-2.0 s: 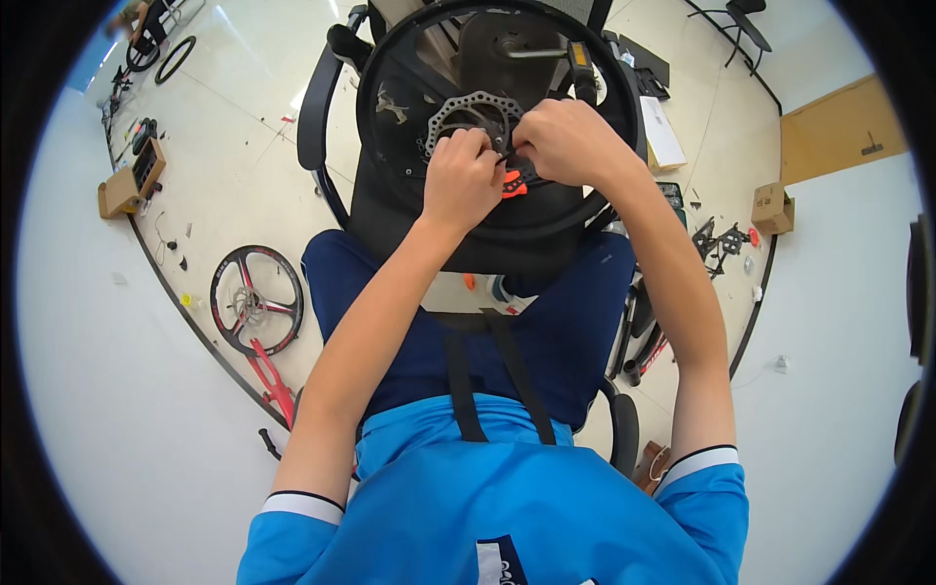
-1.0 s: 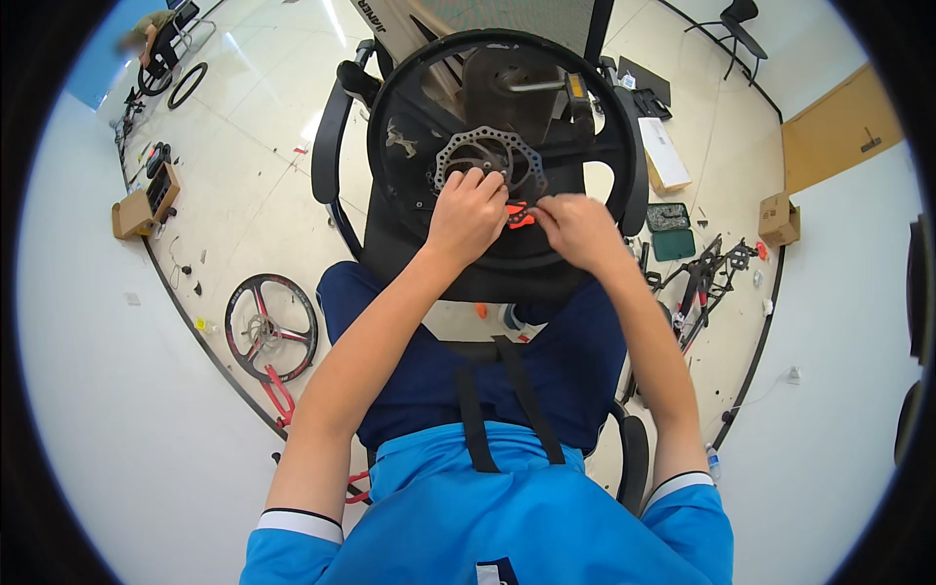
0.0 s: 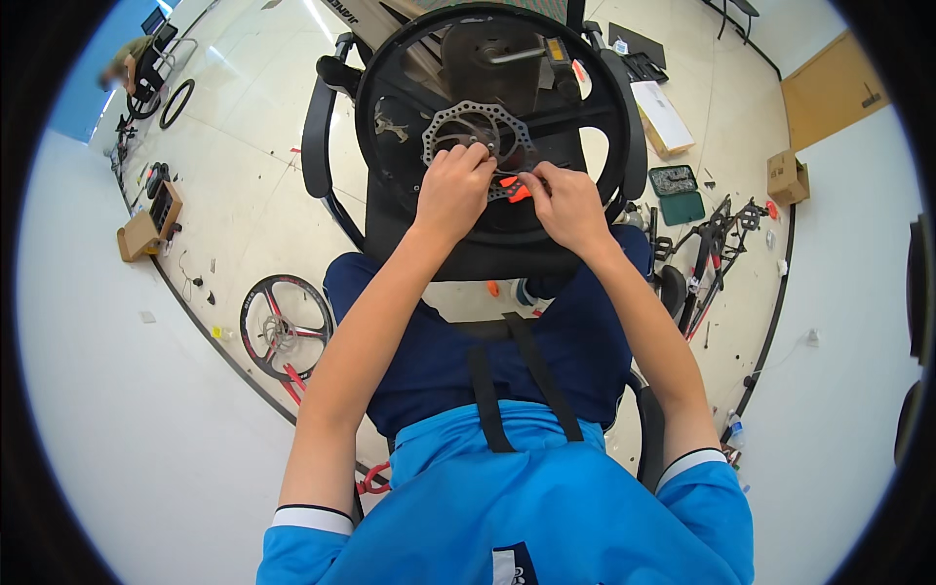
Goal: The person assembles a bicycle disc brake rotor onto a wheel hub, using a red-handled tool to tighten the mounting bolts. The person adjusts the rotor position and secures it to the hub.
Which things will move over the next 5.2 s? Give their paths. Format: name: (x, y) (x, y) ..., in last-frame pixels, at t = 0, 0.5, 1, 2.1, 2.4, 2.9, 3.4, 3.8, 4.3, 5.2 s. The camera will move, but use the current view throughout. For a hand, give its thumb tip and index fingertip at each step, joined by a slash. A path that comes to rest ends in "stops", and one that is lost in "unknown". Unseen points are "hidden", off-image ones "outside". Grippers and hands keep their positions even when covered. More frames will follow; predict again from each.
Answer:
black L-shaped hex key: (512, 174) (508, 169) (509, 156) (514, 174) (509, 155) (502, 190) (501, 187) (505, 187) (507, 177) (507, 171)
right hand: (523, 177)/(536, 185) (521, 171)/(532, 175) (521, 152)/(528, 151) (522, 179)/(534, 185) (518, 152)/(530, 143) (516, 205)/(523, 204) (512, 201)/(519, 197) (518, 203)/(523, 198) (528, 187)/(528, 181) (527, 166)/(527, 163)

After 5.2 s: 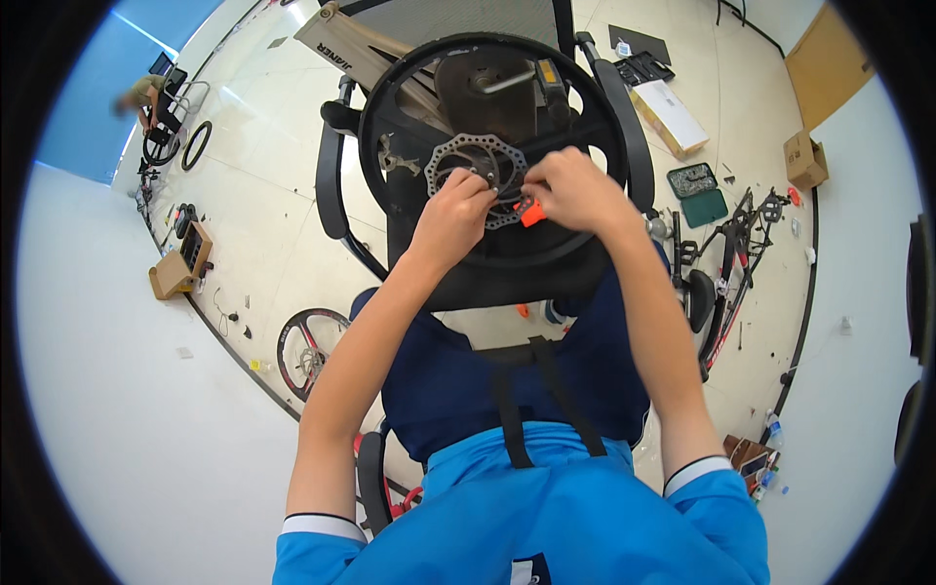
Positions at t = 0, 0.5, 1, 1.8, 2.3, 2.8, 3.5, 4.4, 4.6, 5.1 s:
left hand: (492, 205)/(494, 198) (500, 199)/(499, 191) (448, 168)/(445, 150) (470, 128)/(465, 162) stops
right hand: (530, 190)/(530, 187) (533, 187)/(538, 187) (504, 196)/(530, 193) (525, 214)/(531, 217) (515, 192)/(513, 213) (512, 199)/(514, 212) (504, 203)/(498, 218) (501, 201)/(491, 217) (503, 198)/(492, 219) (506, 204)/(515, 224)

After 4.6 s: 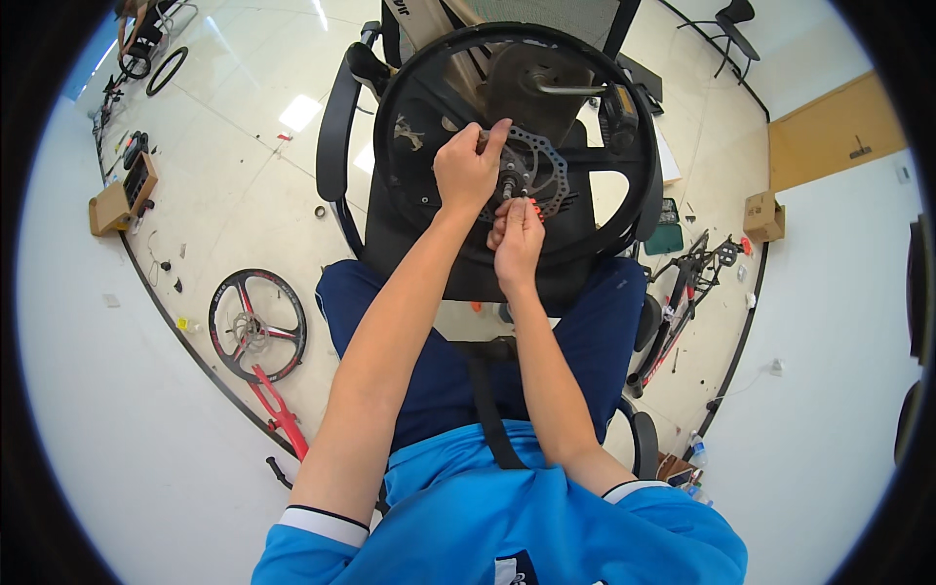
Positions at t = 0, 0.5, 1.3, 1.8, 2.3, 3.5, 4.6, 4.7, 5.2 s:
black L-shaped hex key: (524, 197) (526, 198) (529, 189) (526, 189) (550, 162) (516, 207) (529, 201) (530, 196) (519, 178)
right hand: (517, 198)/(500, 216) (519, 204)/(521, 226) (528, 193)/(529, 204) (523, 188)/(519, 212) (548, 154)/(556, 171) (507, 213)/(509, 229) (523, 209)/(527, 215) (528, 201)/(532, 210) (518, 181)/(524, 193)

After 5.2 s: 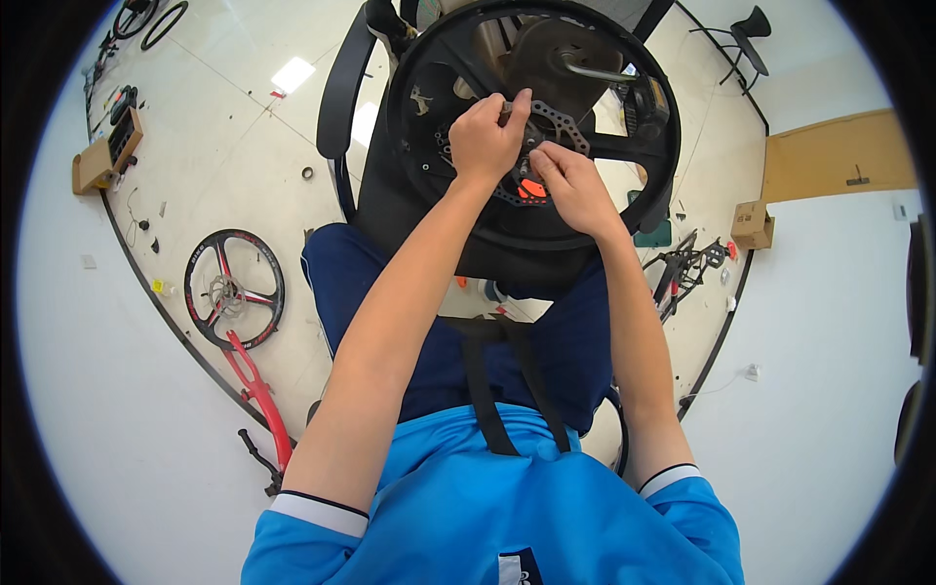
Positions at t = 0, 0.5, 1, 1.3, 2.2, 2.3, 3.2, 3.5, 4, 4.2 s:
black L-shaped hex key: (534, 154) (533, 153) (534, 153) (533, 153) (600, 195) (586, 189) (588, 171) (551, 215) (496, 188) (501, 188)
left hand: (528, 96)/(501, 122) (530, 95)/(503, 121) (529, 93)/(504, 121) (529, 93)/(504, 121) (523, 99)/(497, 127) (518, 100)/(492, 128) (474, 105)/(481, 148) (453, 129)/(448, 142) (500, 187)/(493, 183) (501, 187)/(496, 183)
right hand: (533, 156)/(536, 169) (533, 156)/(536, 166) (533, 158)/(539, 169) (531, 157)/(536, 168) (573, 183)/(574, 192) (566, 180)/(569, 184) (575, 166)/(582, 173) (557, 212)/(542, 222) (494, 196)/(480, 193) (492, 194)/(471, 195)

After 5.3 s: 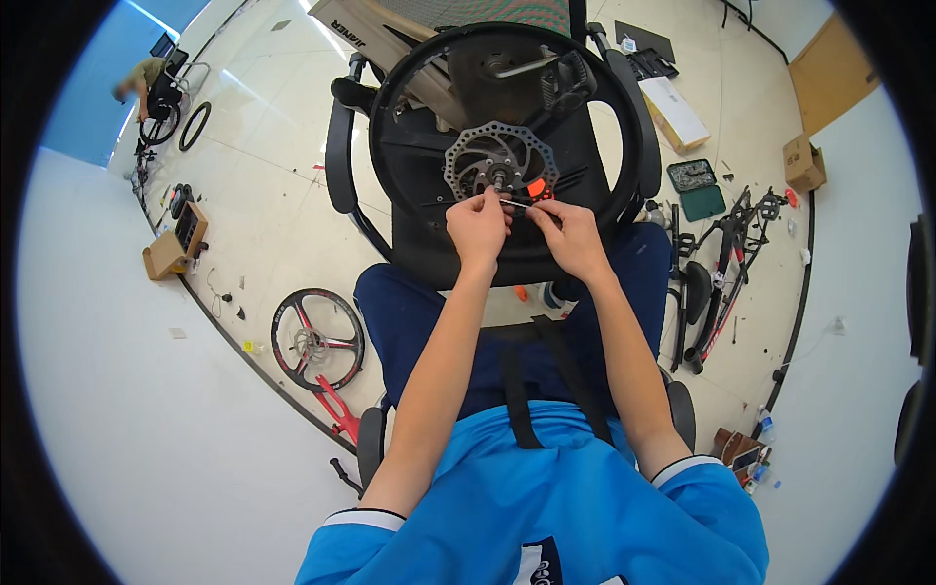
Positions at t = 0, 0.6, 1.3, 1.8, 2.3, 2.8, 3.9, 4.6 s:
black L-shaped hex key: (515, 203) (496, 215) (491, 229) (488, 219) (503, 193) (493, 216) hidden hidden
left hand: (492, 186)/(507, 197) (483, 184)/(483, 194) (485, 185)/(479, 193) (484, 176)/(479, 181) (481, 170)/(489, 180) (482, 174)/(476, 187) (482, 184)/(477, 181) (486, 186)/(480, 188)
right hand: (533, 213)/(531, 212) (496, 224)/(492, 227) (479, 220)/(464, 229) (480, 219)/(468, 231) (514, 200)/(511, 204) (496, 222)/(498, 225) (465, 230)/(457, 239) (446, 219)/(443, 210)

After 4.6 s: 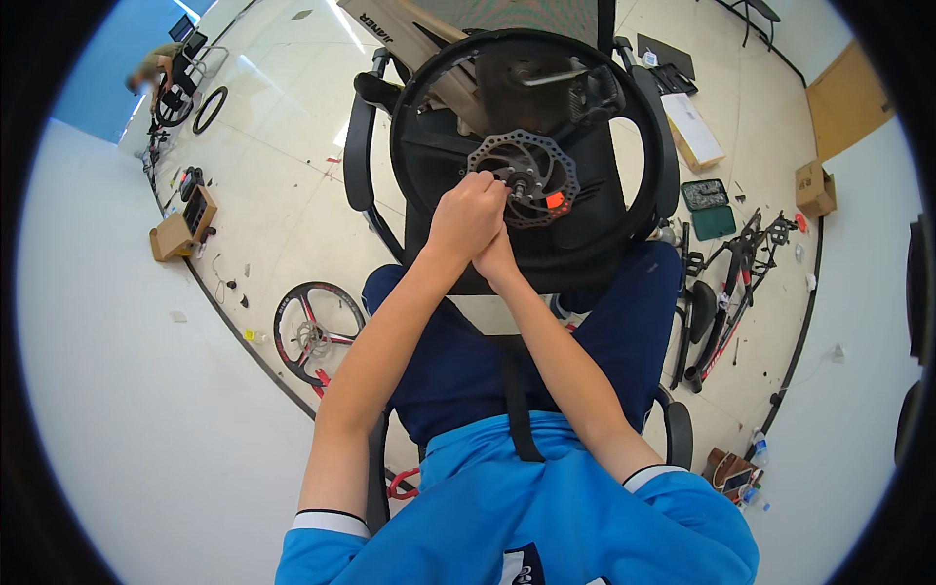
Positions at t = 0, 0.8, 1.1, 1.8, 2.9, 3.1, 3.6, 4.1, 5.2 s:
black L-shaped hex key: hidden (496, 232) (516, 225) (524, 219) (537, 271) (534, 273) (549, 238) (561, 241) (554, 231)
left hand: (504, 194)/(498, 195) (508, 193)/(501, 191) (508, 190)/(508, 197) (503, 201)/(508, 204) (520, 260)/(521, 251) (529, 278)/(530, 271) (550, 250)/(552, 239) (555, 249)/(558, 238) (549, 230)/(553, 217)
right hand: (461, 223)/(458, 214) (489, 227)/(480, 235) (525, 232)/(522, 234) (538, 231)/(533, 233) (548, 278)/(548, 276) (544, 278)/(543, 267) (535, 221)/(545, 211) (542, 218)/(552, 209) (550, 221)/(547, 198)

